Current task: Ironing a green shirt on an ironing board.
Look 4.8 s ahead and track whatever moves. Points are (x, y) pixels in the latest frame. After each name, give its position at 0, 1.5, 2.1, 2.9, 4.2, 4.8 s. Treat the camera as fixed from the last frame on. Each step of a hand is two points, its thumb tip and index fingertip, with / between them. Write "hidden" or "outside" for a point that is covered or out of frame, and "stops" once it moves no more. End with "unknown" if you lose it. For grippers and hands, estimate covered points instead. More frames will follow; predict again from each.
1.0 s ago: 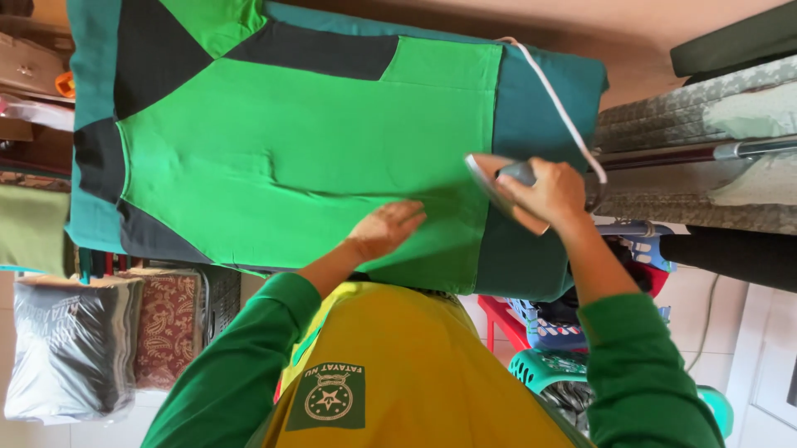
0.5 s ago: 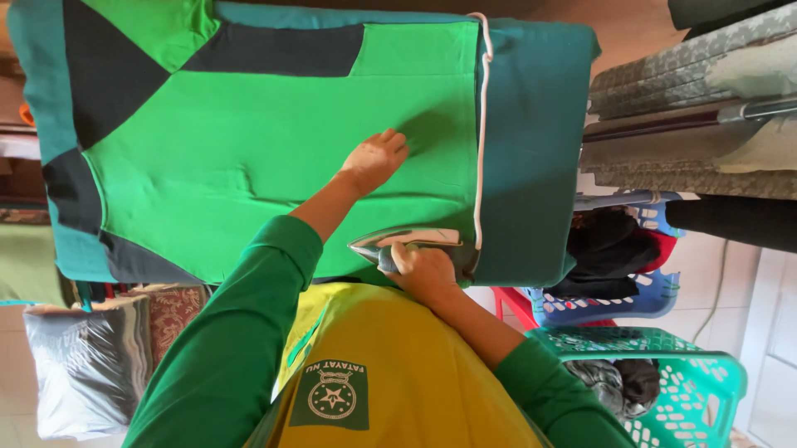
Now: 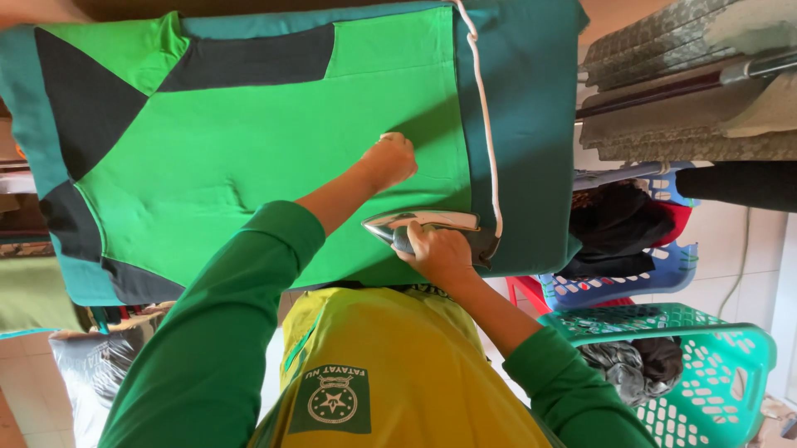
corded clothes iron: (426, 233) (436, 189) (424, 225) (393, 217) (346, 229) (324, 210)
left hand: (402, 171)/(395, 168) (372, 145)/(371, 147) (321, 169)/(321, 169) (331, 171)/(332, 173) (287, 170)/(292, 169) (290, 154)/(292, 158)
right hand: (399, 251)/(416, 230) (402, 201)/(423, 183) (397, 245)/(412, 229) (369, 243)/(381, 223) (320, 254)/(336, 238) (297, 224)/(316, 204)

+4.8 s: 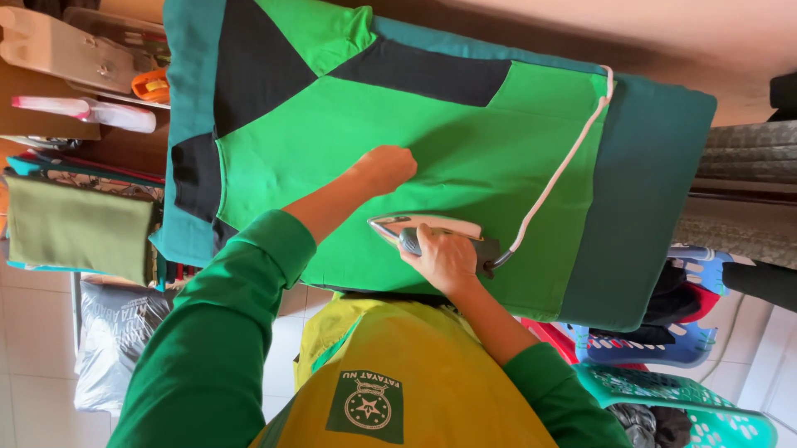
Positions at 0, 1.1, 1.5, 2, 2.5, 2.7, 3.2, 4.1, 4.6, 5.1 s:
corded clothes iron: (431, 239) (525, 254) (580, 249) (636, 231) (648, 184) (648, 158) (686, 148) (679, 195) stops
left hand: (393, 175)/(394, 179) (435, 215)/(430, 156) (492, 225)/(515, 168) (563, 220)/(568, 167) (523, 304)/(546, 268) (517, 304)/(540, 271) (397, 233)/(364, 204) (270, 218)/(222, 209) (379, 146)/(363, 119) (296, 151)/(261, 130)
right hand: (402, 248)/(424, 232) (509, 256)/(532, 250) (569, 247)/(597, 251) (625, 220)/(652, 228) (639, 162)/(668, 174) (645, 127)/(675, 135) (711, 147)/(716, 144) (548, 267)/(586, 254) (417, 156)/(445, 128) (520, 191)/(564, 175)

